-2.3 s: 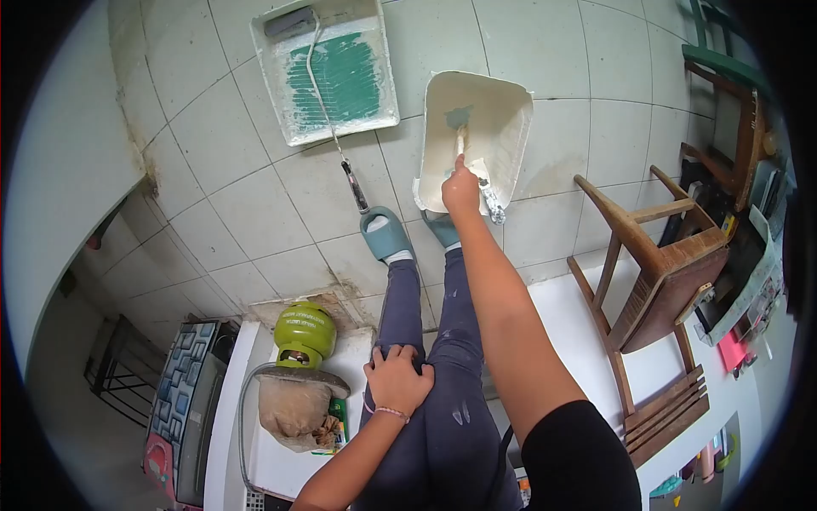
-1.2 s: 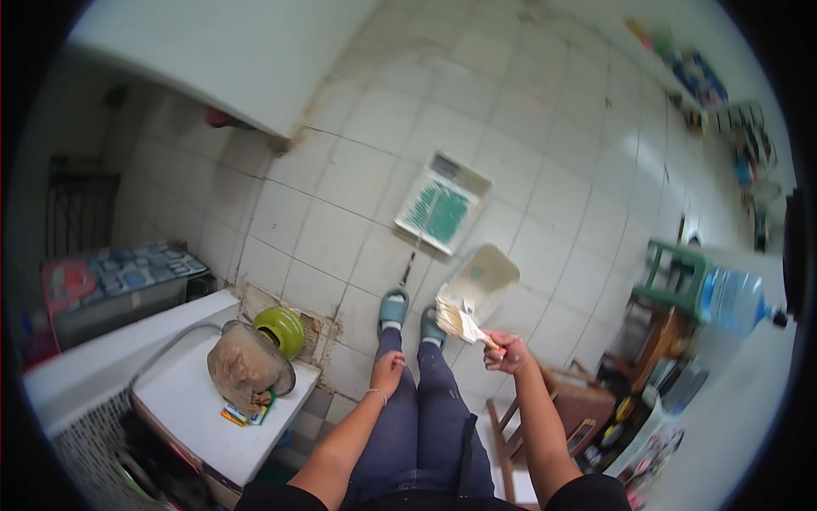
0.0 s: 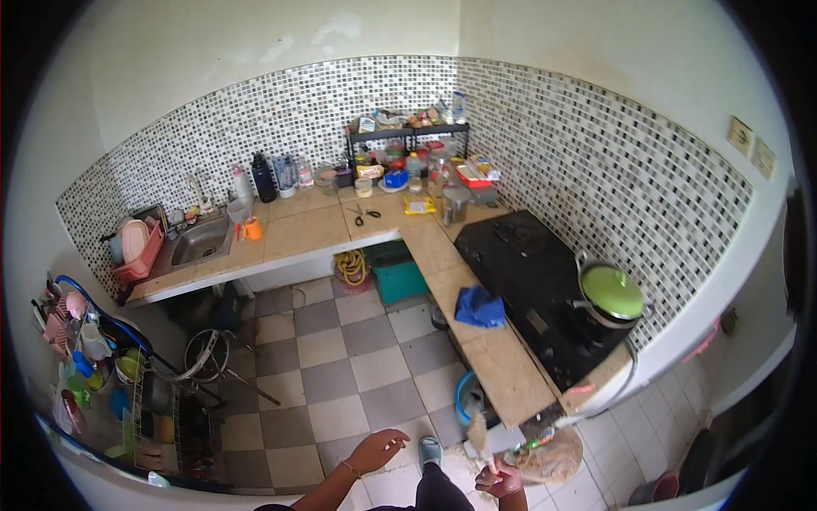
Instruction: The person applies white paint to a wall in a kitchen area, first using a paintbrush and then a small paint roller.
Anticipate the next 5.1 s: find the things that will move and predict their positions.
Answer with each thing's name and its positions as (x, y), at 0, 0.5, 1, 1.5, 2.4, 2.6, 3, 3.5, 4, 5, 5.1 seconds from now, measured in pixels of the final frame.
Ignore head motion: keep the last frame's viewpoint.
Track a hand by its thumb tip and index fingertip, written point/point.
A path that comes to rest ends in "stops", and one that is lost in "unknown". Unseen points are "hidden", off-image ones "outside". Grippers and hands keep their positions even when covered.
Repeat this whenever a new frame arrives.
wooden paintbrush with red tip: (483, 446) (419, 268) (393, 194) (390, 111) (370, 53) (373, 51) (368, 51) (354, 48) (369, 40) (351, 50) (355, 50)
left hand: (401, 443)/(407, 439) (365, 338)/(368, 333) (330, 238)/(333, 235) (338, 178)/(340, 175) (332, 99)/(333, 87) stops
right hand: (499, 461)/(494, 471) (441, 285)/(429, 278) (400, 200)/(401, 201) (395, 121)/(396, 117) (374, 55)/(376, 54) (378, 53)/(379, 52) (375, 52)/(374, 53) (359, 47)/(360, 49) (376, 39)/(376, 40) (356, 50)/(357, 51) (360, 50)/(362, 51)

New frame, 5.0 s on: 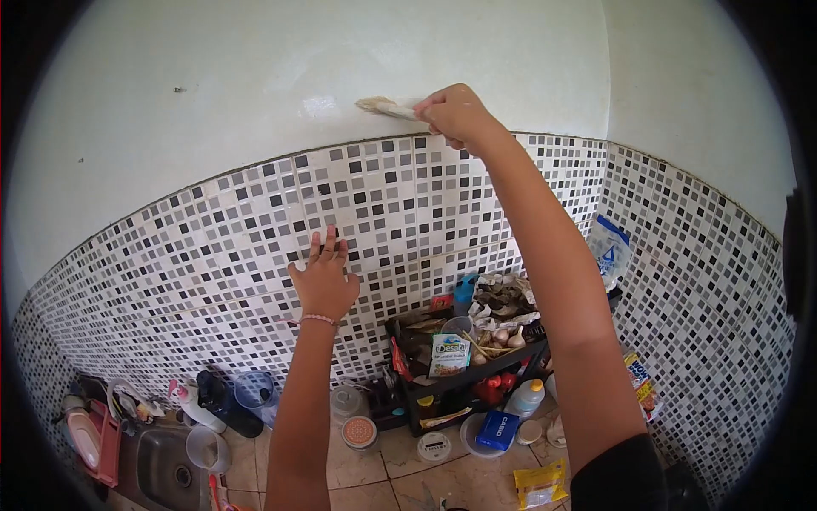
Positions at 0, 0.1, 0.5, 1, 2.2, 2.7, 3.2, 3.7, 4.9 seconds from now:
wooden paintbrush with red tip: (398, 111) (413, 113) (547, 94) (476, 44) (462, 20) (498, 129) (608, 281) (622, 360) (392, 453)
left hand: (348, 277)/(341, 248) (345, 279)/(341, 249) (348, 283)/(343, 251) (344, 284)/(343, 252) (341, 280)/(346, 252) (337, 283)/(348, 256) (340, 282)/(349, 256) (431, 330)/(429, 317) outside
right hand: (421, 115)/(421, 118) (434, 114)/(439, 118) (569, 116)/(563, 111) (485, 45)/(481, 49) (471, 21)/(472, 26) (517, 147)/(510, 121) (607, 306)/(607, 306) (617, 387)/(618, 381) (424, 479)/(418, 465)

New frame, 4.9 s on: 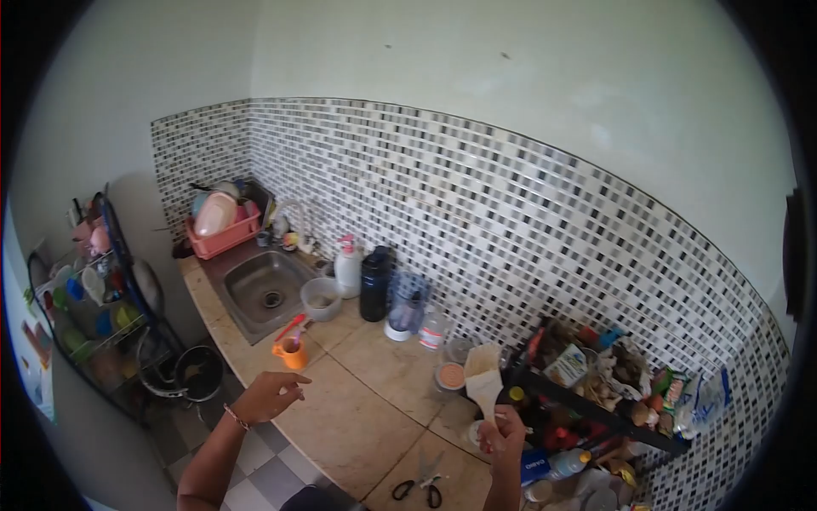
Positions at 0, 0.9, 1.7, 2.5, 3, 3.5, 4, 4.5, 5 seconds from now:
wooden paintbrush with red tip: (485, 387) (161, 430) hidden hidden hidden hidden hidden hidden hidden
left hand: (297, 392)/(307, 382) (117, 456)/(120, 450) unknown
right hand: (483, 423)/(489, 412) (140, 433)/(142, 444) unknown

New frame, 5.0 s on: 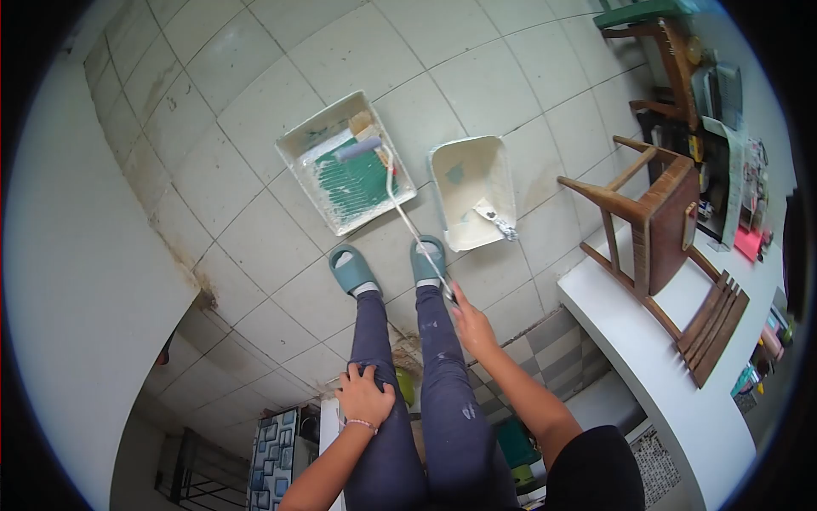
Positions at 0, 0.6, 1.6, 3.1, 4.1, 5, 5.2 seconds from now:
small long-handled paint roller: (408, 224) (564, 301) (532, 325) (517, 257) (512, 262) (506, 267) (501, 263)
paint-covered putty knife: (495, 218) (495, 218) (493, 214) (450, 161) stops
left hand: (384, 386)/(371, 369) (397, 388)/(386, 373) (501, 240)/(512, 229) (404, 369)/(397, 348) (409, 363)/(404, 354) (401, 365)/(393, 361) (399, 366)/(392, 362)
right hand: (452, 312)/(457, 282) (570, 383)/(580, 365) (522, 401)/(526, 392) (551, 324)/(548, 288) (545, 331)/(539, 299) (539, 330)/(531, 303) (534, 330)/(525, 302)

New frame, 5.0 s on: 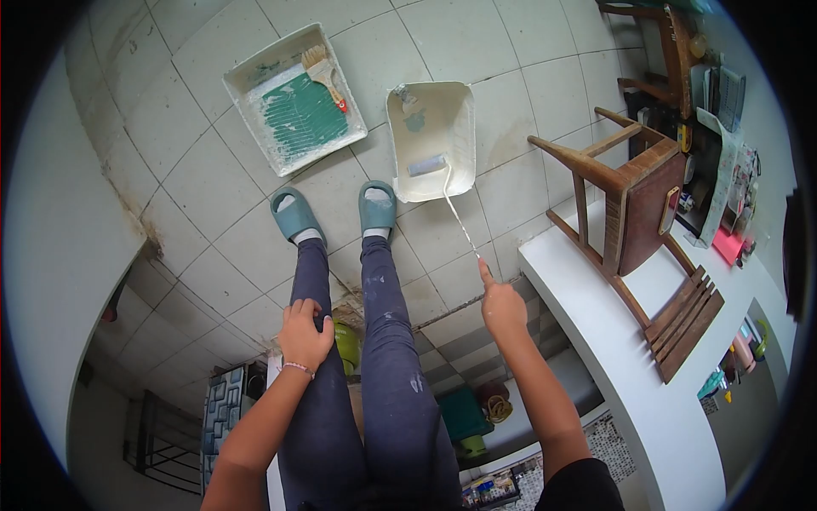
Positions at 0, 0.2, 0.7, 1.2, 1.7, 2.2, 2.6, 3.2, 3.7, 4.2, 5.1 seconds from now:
small long-handled paint roller: (457, 217) (452, 212) (455, 217) (449, 182) (480, 190) (482, 177) (490, 178) (496, 183) (479, 185) (447, 209) (419, 246)
right hand: (491, 294)/(484, 262) (486, 293)/(476, 259) (487, 296)/(477, 264) (482, 269)/(475, 236) (541, 262)/(516, 223) (561, 227)/(534, 205) (552, 221)/(541, 203) (572, 233)/(547, 213) (558, 227)/(534, 209) (495, 265)/(487, 239) (424, 317)/(429, 290)

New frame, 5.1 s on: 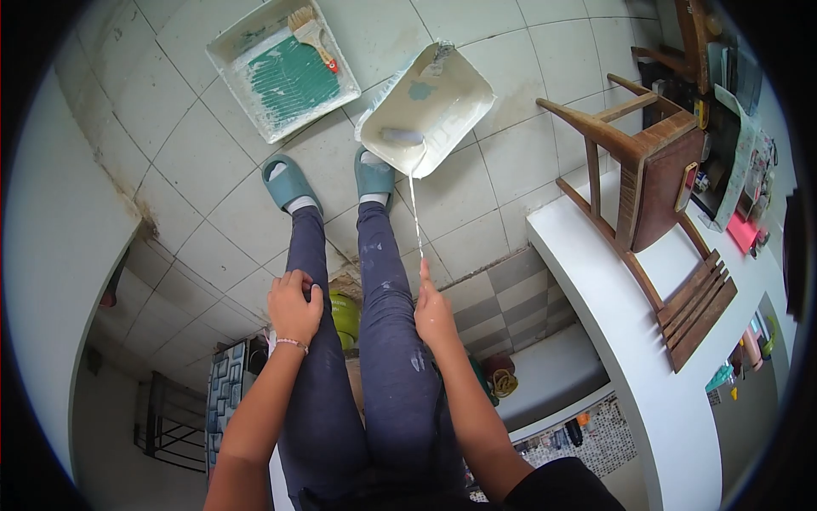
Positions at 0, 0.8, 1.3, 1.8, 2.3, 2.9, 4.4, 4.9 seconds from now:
small long-handled paint roller: (415, 211) (414, 174) (412, 175) (414, 186) (467, 175) (463, 174) (478, 143) (488, 141)
left hand: (315, 288)/(309, 285) (317, 286)/(311, 284) (317, 290)/(313, 286) (316, 294)/(314, 288) (315, 295)/(310, 292) (327, 293)/(322, 290) (350, 280)/(346, 275) (341, 276)/(338, 272)
right hand: (420, 290)/(426, 260) (423, 259)/(426, 227) (417, 260)/(420, 228) (419, 256)/(427, 225) (518, 239)/(514, 209) (516, 251)/(507, 215) (535, 213)/(528, 185) (534, 192)/(528, 171)

